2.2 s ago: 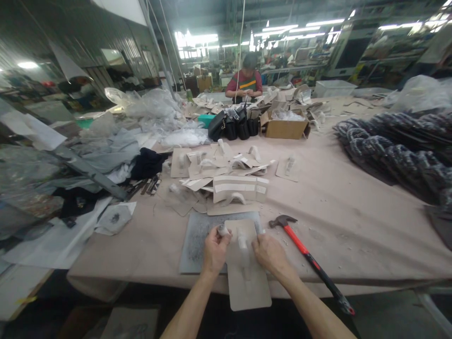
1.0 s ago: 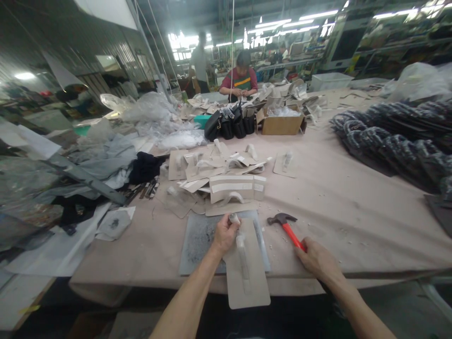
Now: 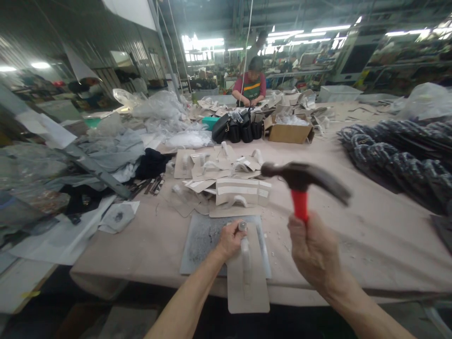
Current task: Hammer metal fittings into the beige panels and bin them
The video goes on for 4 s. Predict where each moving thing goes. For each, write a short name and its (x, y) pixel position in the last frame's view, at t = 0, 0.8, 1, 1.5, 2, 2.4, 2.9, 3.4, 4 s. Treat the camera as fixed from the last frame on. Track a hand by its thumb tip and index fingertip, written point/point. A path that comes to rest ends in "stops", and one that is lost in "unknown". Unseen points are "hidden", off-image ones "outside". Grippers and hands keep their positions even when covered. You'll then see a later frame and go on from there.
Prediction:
red-handled claw hammer: (304, 226) (304, 256) (304, 256) (304, 256) (304, 256) (302, 252) (295, 252) (301, 216) (294, 247)
metal punch tool: (242, 228) (241, 227) (231, 216) (224, 208) (238, 221) (239, 220) (243, 223) stops
beige panel with handle: (247, 267) (248, 269) (252, 268) (265, 255) (251, 265) stops
left hand: (244, 233)/(247, 229) (247, 232)/(246, 227) (241, 220)/(237, 219) (234, 211)/(230, 206) (246, 223)/(243, 218) (246, 224)/(244, 220) (247, 227)/(247, 223) (247, 230)/(249, 228) (247, 230)/(249, 227)
right hand: (285, 222)/(286, 231) (260, 264)/(248, 255) (247, 266)/(242, 264) (257, 248)/(257, 247) (246, 251)/(247, 249) (296, 247)/(300, 246) (286, 244)/(289, 252) (293, 220)/(298, 229) (292, 246)/(294, 254)

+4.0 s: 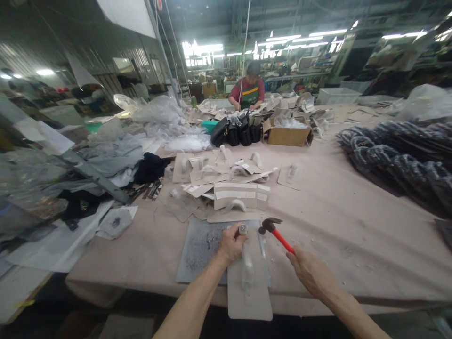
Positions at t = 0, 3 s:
metal punch tool: (242, 230) outside
left hand: (245, 235)/(247, 232) outside/(111, 323)
right hand: (291, 251)/(294, 259) outside/(110, 334)

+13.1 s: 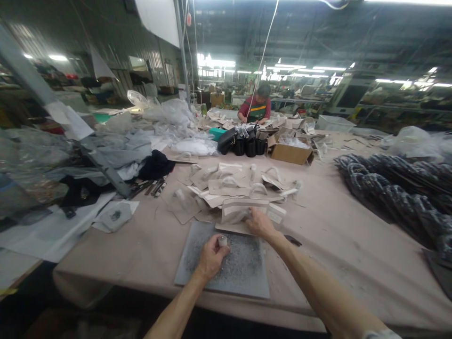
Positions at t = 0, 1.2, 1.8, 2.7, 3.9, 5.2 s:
red-handled claw hammer: (294, 242) (294, 242) (303, 274) (280, 262) (311, 269) (311, 269)
metal punch tool: (222, 242) (237, 238) (237, 238) (242, 247) (241, 243) (242, 242)
left hand: (228, 246)/(227, 240) (246, 242)/(243, 237) (245, 243)/(242, 237) (245, 252)/(247, 248) (248, 248)/(245, 243) (249, 248)/(246, 244)

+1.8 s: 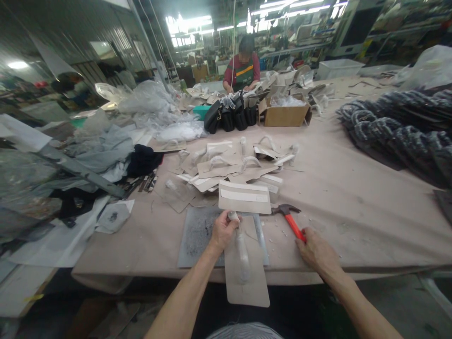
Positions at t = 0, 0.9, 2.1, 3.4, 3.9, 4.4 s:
red-handled claw hammer: (302, 238) (270, 234) (300, 238) (300, 238) (297, 242) (285, 245)
metal punch tool: (232, 217) (238, 224) (236, 221) (236, 220) (239, 222) (243, 226)
left hand: (239, 220)/(237, 215) (241, 228)/(243, 224) (243, 225)/(240, 220) (243, 224)/(241, 220) (244, 227)/(244, 223) (245, 232)/(248, 230)
right hand: (300, 238)/(302, 238) (267, 232)/(272, 239) (248, 261)/(238, 257) (277, 233)/(283, 228) (292, 240)/(296, 244) (280, 244)/(288, 254)

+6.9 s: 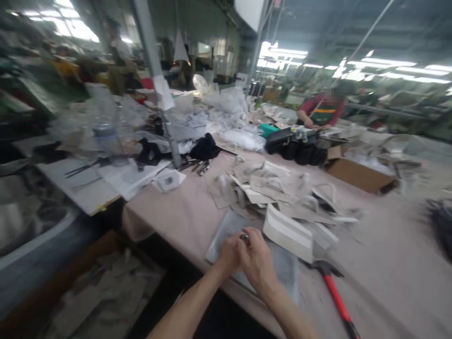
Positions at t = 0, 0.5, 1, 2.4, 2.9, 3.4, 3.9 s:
red-handled claw hammer: (339, 303) (339, 303) (339, 303) (339, 303) (339, 303) (356, 334) (350, 308)
metal punch tool: (244, 238) (247, 240) (246, 241) (282, 244) (282, 245) (285, 251) (284, 253)
beige panel with handle: (288, 233) (292, 234) (296, 292) (276, 291) (274, 293) stops
left hand: (253, 245)/(253, 240) (253, 246)/(251, 239) (253, 246)/(248, 238) (288, 252)/(287, 248) (289, 255)/(288, 252) (286, 258)/(290, 257) (286, 259)/(287, 258)
right hand: (243, 241)/(242, 230) (274, 234)/(276, 226) (317, 253)/(310, 257) (276, 282)/(278, 272) (317, 285)/(316, 273) (346, 327)/(351, 337) (348, 306)/(353, 319)

